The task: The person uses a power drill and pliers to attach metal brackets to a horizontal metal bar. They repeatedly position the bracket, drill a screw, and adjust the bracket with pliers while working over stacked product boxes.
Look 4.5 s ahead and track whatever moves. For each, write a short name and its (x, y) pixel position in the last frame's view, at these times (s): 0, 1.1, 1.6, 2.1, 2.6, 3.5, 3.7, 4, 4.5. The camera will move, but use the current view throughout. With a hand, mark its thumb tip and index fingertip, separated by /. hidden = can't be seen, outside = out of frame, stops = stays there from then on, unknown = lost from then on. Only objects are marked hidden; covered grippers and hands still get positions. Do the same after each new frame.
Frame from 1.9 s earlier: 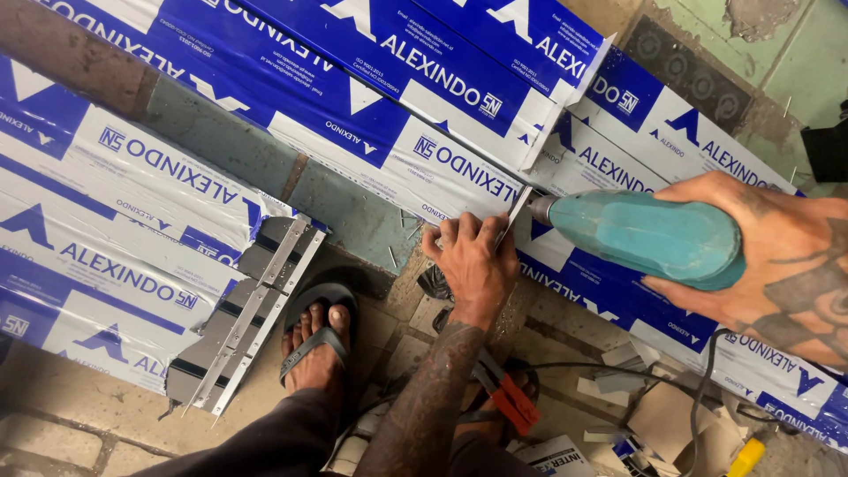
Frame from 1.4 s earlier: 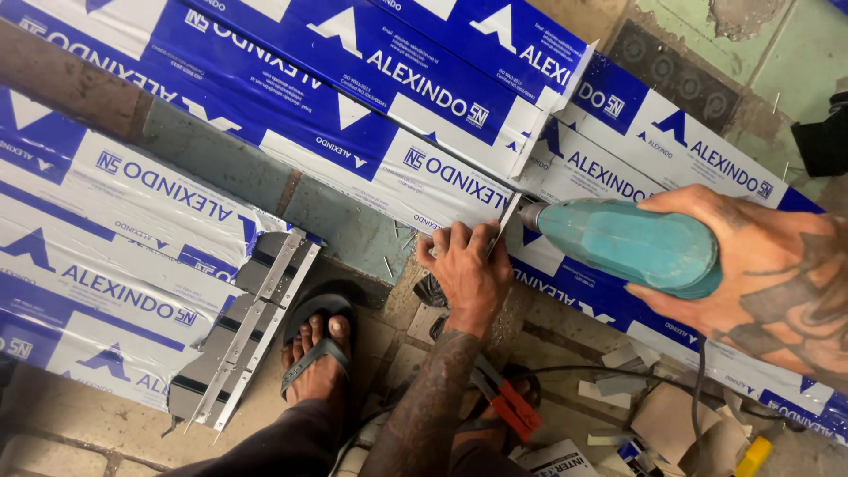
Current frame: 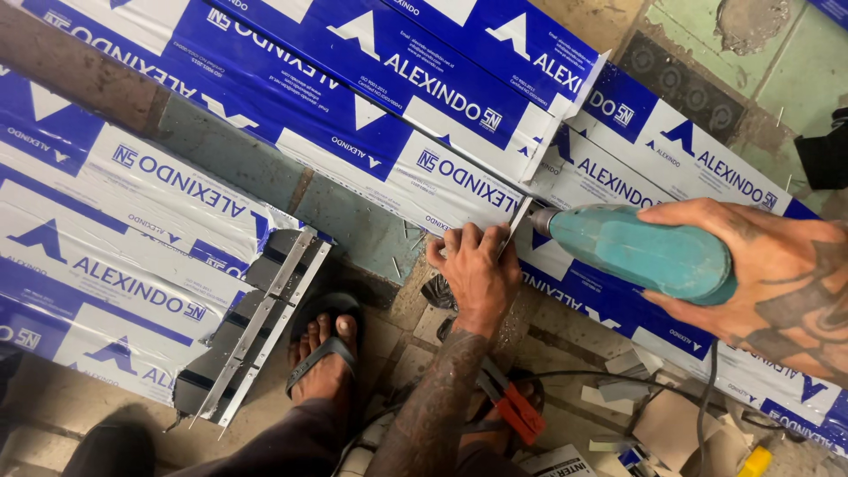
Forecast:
teal power drill: (636, 250) (634, 246) (635, 244) (639, 238) (638, 242) (751, 258) (724, 290) (684, 279) (682, 286)
left hand: (510, 240)/(503, 233) (514, 239)/(508, 229) (517, 237)/(507, 229) (516, 238)/(509, 232) (516, 239)/(509, 233) (513, 237)/(504, 233) (516, 237)/(503, 235) (528, 235)/(510, 226) (539, 106)/(518, 91)
right hand: (665, 306)/(650, 214) (649, 297)/(647, 212) (646, 292)/(644, 207) (649, 292)/(649, 209) (652, 292)/(651, 207) (755, 325)/(819, 227) (747, 304)/(730, 284) (716, 289)/(673, 273) (711, 328)/(751, 342)

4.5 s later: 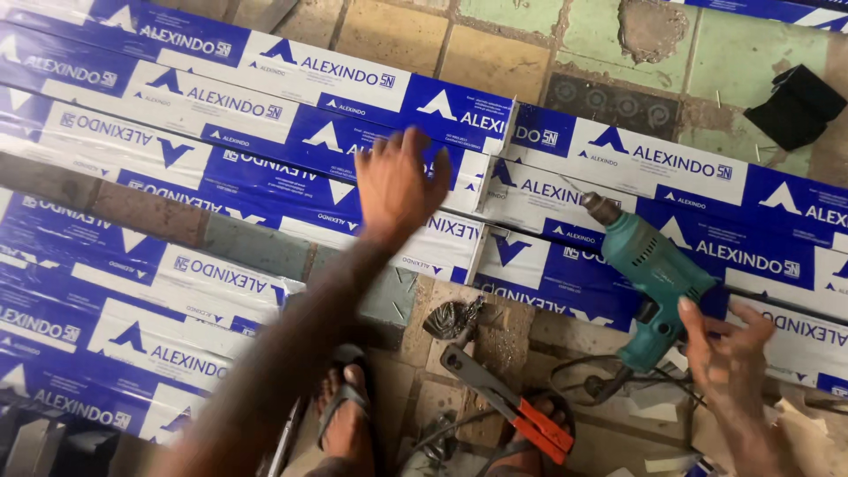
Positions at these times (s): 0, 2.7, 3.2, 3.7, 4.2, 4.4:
orange-handled rivet pliers: (510, 403) hidden hidden (469, 424) (502, 422) (499, 420)
small silver rivet: hidden hidden hidden (805, 406) (556, 373) (543, 363)
right hand: (688, 305)/(741, 312) (770, 414)/(801, 420) (746, 446)/(755, 449) (811, 420)/(815, 409) (580, 380)/(587, 397) (566, 366)/(574, 375)

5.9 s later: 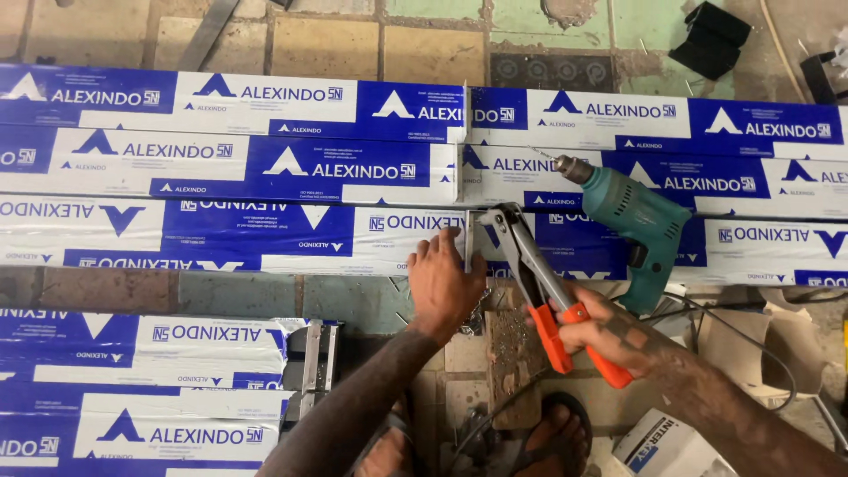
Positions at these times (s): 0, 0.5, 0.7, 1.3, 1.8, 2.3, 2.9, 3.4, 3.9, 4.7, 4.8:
orange-handled rivet pliers: (546, 291) (531, 283) (525, 279) (530, 284) (517, 275) (524, 288) (524, 277) (527, 285) (515, 280) (641, 401) (635, 408)
left hand: (476, 258)/(458, 234) (472, 252)/(463, 245) (472, 251)/(463, 246) (467, 250)/(465, 250) (466, 253)/(463, 250) (471, 254)/(468, 254) (470, 251)/(467, 249) (468, 248)/(468, 249) (467, 250)/(465, 250) (476, 298)/(454, 232) (465, 293)/(450, 228)
right hand: (549, 354)/(531, 294) (549, 339)/(528, 312) (548, 332)/(527, 302) (549, 334)/(542, 295) (517, 292)/(528, 274) (536, 312)/(541, 304) (513, 288)/(528, 282) (531, 313)/(543, 297) (502, 306)/(520, 327) (709, 440)/(693, 444) (739, 453)/(723, 455)

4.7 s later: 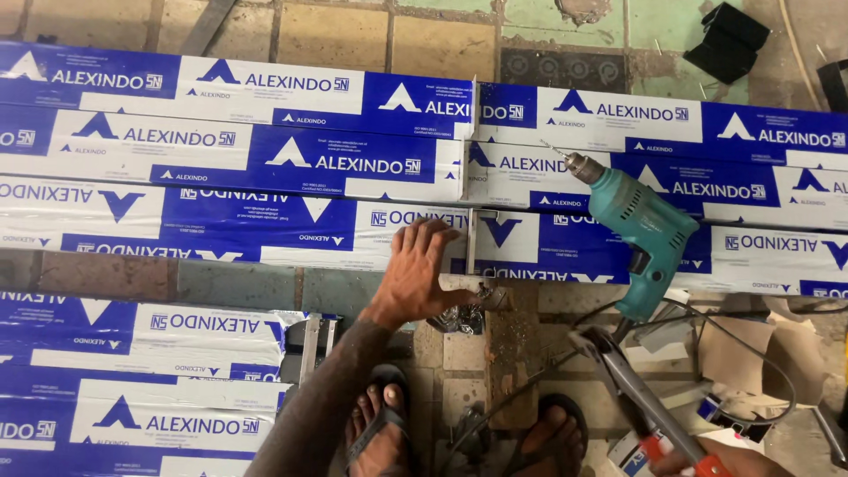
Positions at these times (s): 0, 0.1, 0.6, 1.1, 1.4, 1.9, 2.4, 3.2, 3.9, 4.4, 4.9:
teal power drill: (641, 221) (641, 221) (641, 221) (641, 221) (641, 221) (629, 224) (671, 245) (561, 300) (551, 299) (551, 303) (558, 297)
orange-handled rivet pliers: (641, 411) (634, 416) (615, 423) (591, 433) (571, 441) stops
metal bar in blue and white wrap: (236, 225) (236, 225) (249, 229) (246, 237) (231, 238) (221, 233) (207, 233) (220, 233) (217, 241) stops
left hand: (480, 304)/(459, 236) (468, 297)/(455, 230) (409, 273)/(452, 223) (469, 305)/(466, 204) (469, 299)/(470, 213) (466, 298)/(468, 213) (470, 302)/(465, 213) (473, 298)/(469, 211) (454, 310)/(459, 263) (460, 303)/(461, 256) (463, 294)/(451, 266)
right hand: (709, 452)/(692, 455) (737, 465)/(721, 466) unknown

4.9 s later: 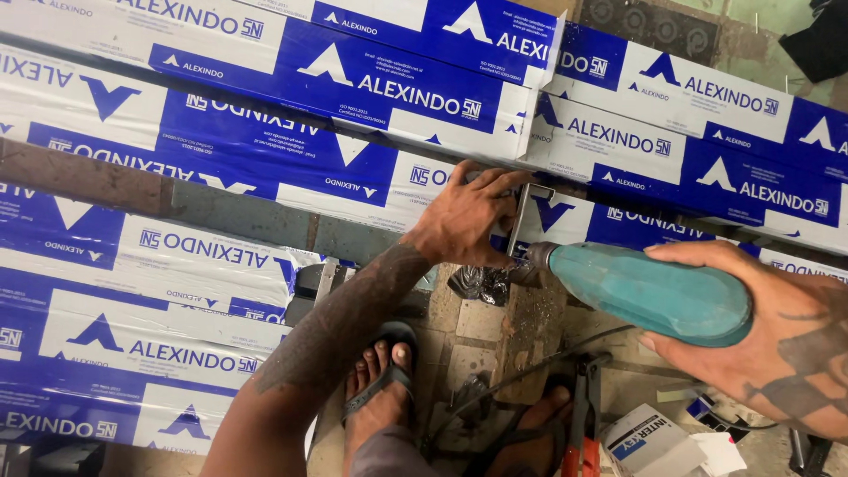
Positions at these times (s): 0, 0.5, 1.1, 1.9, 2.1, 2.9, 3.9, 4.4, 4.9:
teal power drill: (645, 290) (646, 289) (618, 303) (613, 285) (604, 278) (609, 274) (624, 277) stops
right hand: (675, 363)/(652, 262) (657, 343)/(657, 245) (648, 376)/(627, 280) (630, 341)/(609, 242) (640, 342)/(612, 253) (632, 328)/(600, 238) (644, 327)/(617, 242) stops

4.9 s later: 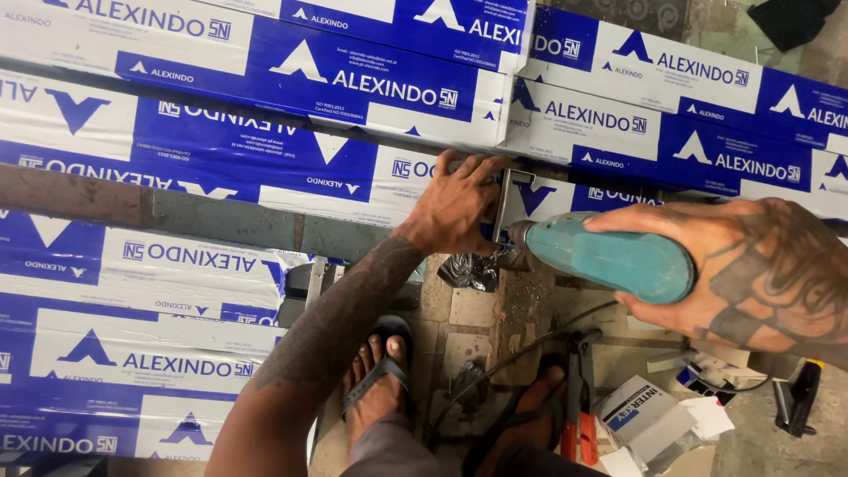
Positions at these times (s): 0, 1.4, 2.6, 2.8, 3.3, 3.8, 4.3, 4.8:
teal power drill: (606, 254) (612, 261) (743, 262) (714, 238) (688, 215) (688, 221) stops
orange-handled rivet pliers: (580, 405) (580, 405) (580, 405) (580, 405) (580, 405) (580, 405) (586, 393) (616, 430)
metal bar in blue and white wrap: (252, 158) (263, 155) (276, 143) (286, 148) (264, 157) stops
left hand: (496, 253)/(494, 202) (499, 253)/(493, 207) (498, 248)/(488, 217) (508, 256)/(484, 221) (492, 257)/(491, 215) (488, 269)/(492, 223) (494, 403)/(496, 389) (566, 458)/(546, 432)
right hand: (629, 304)/(601, 223) (638, 311)/(613, 227) (798, 274)/(754, 269) (774, 239)/(717, 206) (748, 207)/(679, 202) (730, 250)/(716, 255) (569, 392)/(590, 384) (639, 440)/(628, 431)

